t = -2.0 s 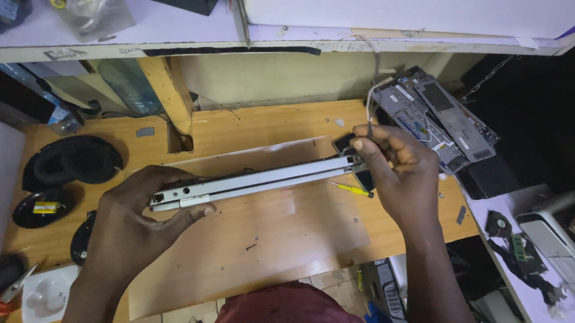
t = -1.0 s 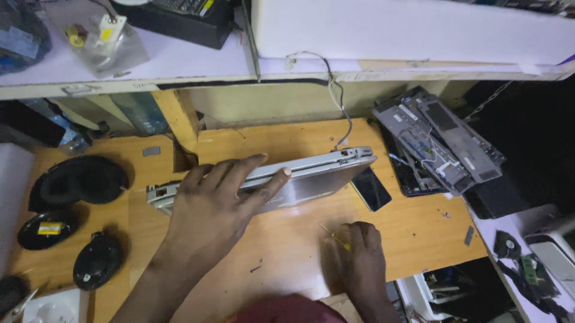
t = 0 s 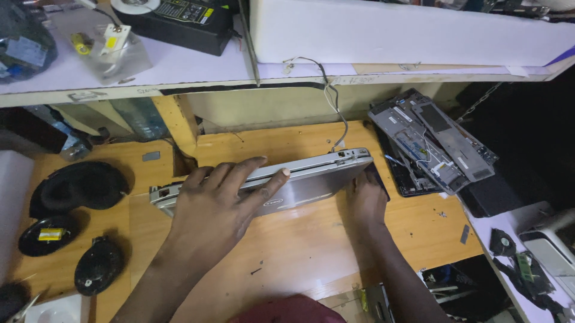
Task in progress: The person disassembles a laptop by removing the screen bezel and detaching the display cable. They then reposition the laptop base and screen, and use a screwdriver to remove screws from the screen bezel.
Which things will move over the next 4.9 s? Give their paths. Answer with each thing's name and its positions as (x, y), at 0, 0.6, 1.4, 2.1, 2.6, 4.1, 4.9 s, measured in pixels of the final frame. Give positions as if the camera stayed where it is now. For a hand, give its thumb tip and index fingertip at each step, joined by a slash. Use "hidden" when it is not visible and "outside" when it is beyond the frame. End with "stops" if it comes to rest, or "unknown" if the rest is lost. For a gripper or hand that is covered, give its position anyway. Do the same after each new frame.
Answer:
laptop base with exposed motherboard: (265, 172) (273, 170) (285, 180) (284, 170) (287, 166) (264, 163) (263, 164)
silver laptop lid with screen: (274, 197) (278, 194) (288, 200) (284, 192) (285, 195) (272, 204) (273, 202)
yellow screwdriver: (332, 214) (356, 188) (356, 188) (356, 188) (356, 188) hidden hidden
black smartphone: (379, 184) (361, 163) stops
left hand: (240, 200)/(284, 173) (267, 191)/(275, 180) (284, 199)/(276, 189) (281, 192)/(281, 177) (274, 193)/(280, 173) (283, 212)/(280, 168) (279, 208)/(281, 168)
right hand: (351, 181)/(355, 179) (367, 165)/(370, 155) (358, 158)/(363, 160) (328, 139)/(328, 146) (334, 166)/(345, 167) (341, 158)/(338, 169) (343, 182)/(354, 206)

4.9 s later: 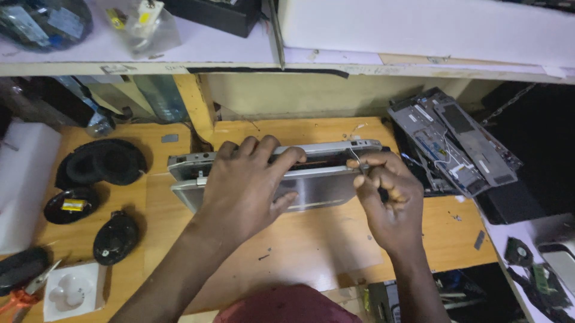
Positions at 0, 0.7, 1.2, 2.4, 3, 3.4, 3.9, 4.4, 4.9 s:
laptop base with exposed motherboard: (280, 153) (280, 156) (281, 155) (278, 165) (265, 185) (262, 189) (262, 174) (265, 174) (265, 187)
silver laptop lid with screen: (287, 190) (289, 191) (288, 193) (281, 199) (275, 230) (281, 245) (274, 236) (273, 235) (254, 274)
left hand: (293, 197)/(298, 158) (290, 195)/(296, 162) (293, 194)/(293, 158) (279, 202)/(273, 175) (258, 233)/(250, 241) (264, 275)/(267, 282) (261, 290)/(258, 289) (261, 300)/(257, 273) (223, 263)/(222, 269)
right hand: (360, 175)/(371, 200) (349, 160)/(347, 164) (374, 174)/(371, 177) (303, 165)/(300, 154) (302, 164)/(295, 164) (309, 173)/(306, 167) (313, 174)/(311, 164) (314, 175)/(313, 167) (313, 198)/(313, 185)

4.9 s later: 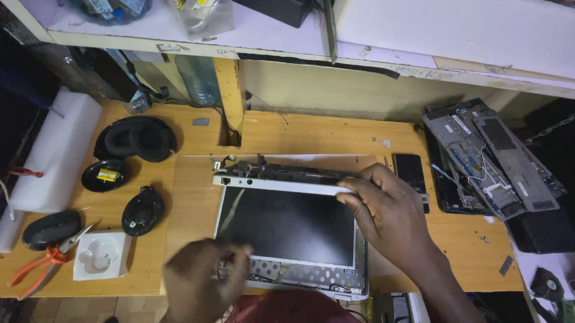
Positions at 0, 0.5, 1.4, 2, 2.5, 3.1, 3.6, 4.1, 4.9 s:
laptop base with exposed motherboard: (295, 179) (301, 192) (310, 201) (306, 197) (307, 195) (301, 202) (300, 201) (303, 202) (310, 200)
left hand: (245, 248)/(243, 255) (240, 226)/(252, 232) (242, 236)/(242, 233) (253, 235)/(249, 231) (254, 235)/(251, 231) (244, 234)/(244, 230) (247, 229)/(247, 227) stops
right hand: (342, 196)/(343, 183) (339, 228)/(342, 215) (250, 224)/(251, 209) (244, 219)/(235, 205) (248, 214)/(243, 211) (247, 220)/(248, 221) (243, 218)/(246, 214) (255, 227)/(246, 216) (253, 213)/(245, 211)

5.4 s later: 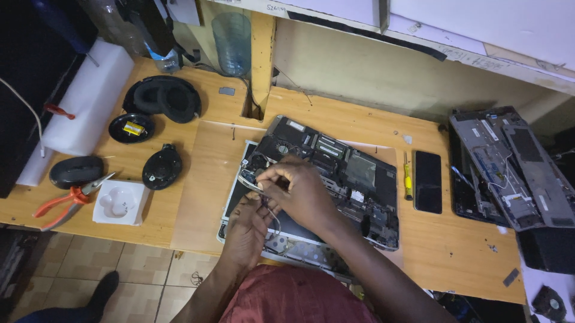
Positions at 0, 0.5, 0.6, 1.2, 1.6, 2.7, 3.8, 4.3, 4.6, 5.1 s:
laptop base with exposed motherboard: (325, 178) (327, 178) (327, 178) (327, 177) (325, 178) (323, 163) (511, 168) (540, 173) (531, 174) (512, 167)
left hand: (259, 197)/(262, 196) (259, 198)/(258, 196) (263, 202)/(261, 201) (258, 198)/(259, 199) (251, 200)/(257, 194) (268, 160)/(269, 163) (463, 116)/(435, 118) (508, 126)/(472, 115) (504, 134)/(468, 111) (495, 183)/(500, 167)
right hand: (262, 184)/(259, 181) (264, 187)/(269, 188) (264, 184)/(273, 187) (268, 189)/(269, 191) (281, 202)/(267, 188) (351, 216)/(363, 185) (573, 218)/(559, 226) outside/(574, 227) outside (530, 195)/(551, 192)

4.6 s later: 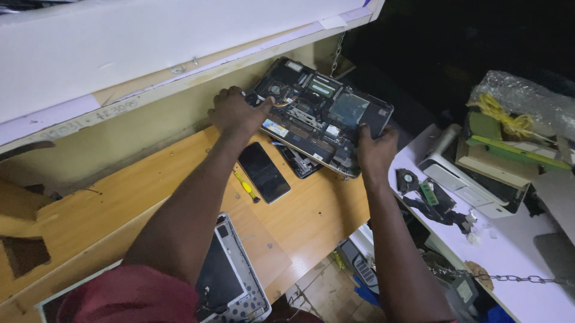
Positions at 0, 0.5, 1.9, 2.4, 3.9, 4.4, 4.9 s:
laptop base with exposed motherboard: (316, 115) (299, 122) (289, 128) (288, 127) (277, 136) (281, 136) (303, 115)
black smartphone: (263, 172) (263, 172) (262, 181) (262, 186) (243, 208) (238, 195) (238, 195)
left hand: (274, 100)/(240, 97) (298, 143)/(295, 125) (284, 202)/(246, 157) (278, 205)/(244, 161) (264, 187)/(239, 150) (262, 152)/(225, 133) (267, 129)/(227, 124)
right hand: (365, 127)/(379, 131) (322, 136)/(333, 122) (281, 191)/(294, 161) (281, 189)/(295, 161) (262, 199)/(286, 167) (318, 168)/(314, 176) (346, 131)/(340, 144)

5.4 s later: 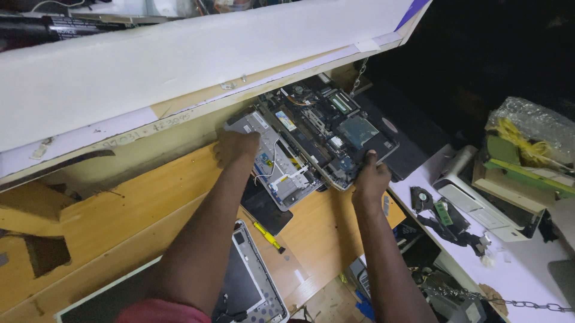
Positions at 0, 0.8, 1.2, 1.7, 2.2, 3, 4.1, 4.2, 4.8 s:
laptop base with exposed motherboard: (326, 128) (329, 130) (328, 126) (330, 122) (327, 123) (307, 137) (300, 147) (298, 148) (295, 154)
grey laptop palmrest panel with ribbon cables: (274, 160) (277, 157) (276, 149) (299, 154) (287, 130) hidden hidden hidden hidden
left hand: (237, 137)/(231, 138) (247, 133)/(245, 145) (258, 134)/(265, 137) (281, 131)/(289, 137) (301, 123)/(308, 147) (281, 144)/(276, 175) (288, 201)/(273, 194) (287, 204)/(274, 195) (282, 206)/(269, 199)
right hand: (371, 148)/(364, 162) (370, 151)/(366, 163) (377, 151)/(366, 162) (377, 141)/(374, 147) (366, 143)/(368, 146) (352, 157)/(379, 143) (357, 166)/(366, 153) (356, 167)/(364, 153) (343, 174)/(363, 164)

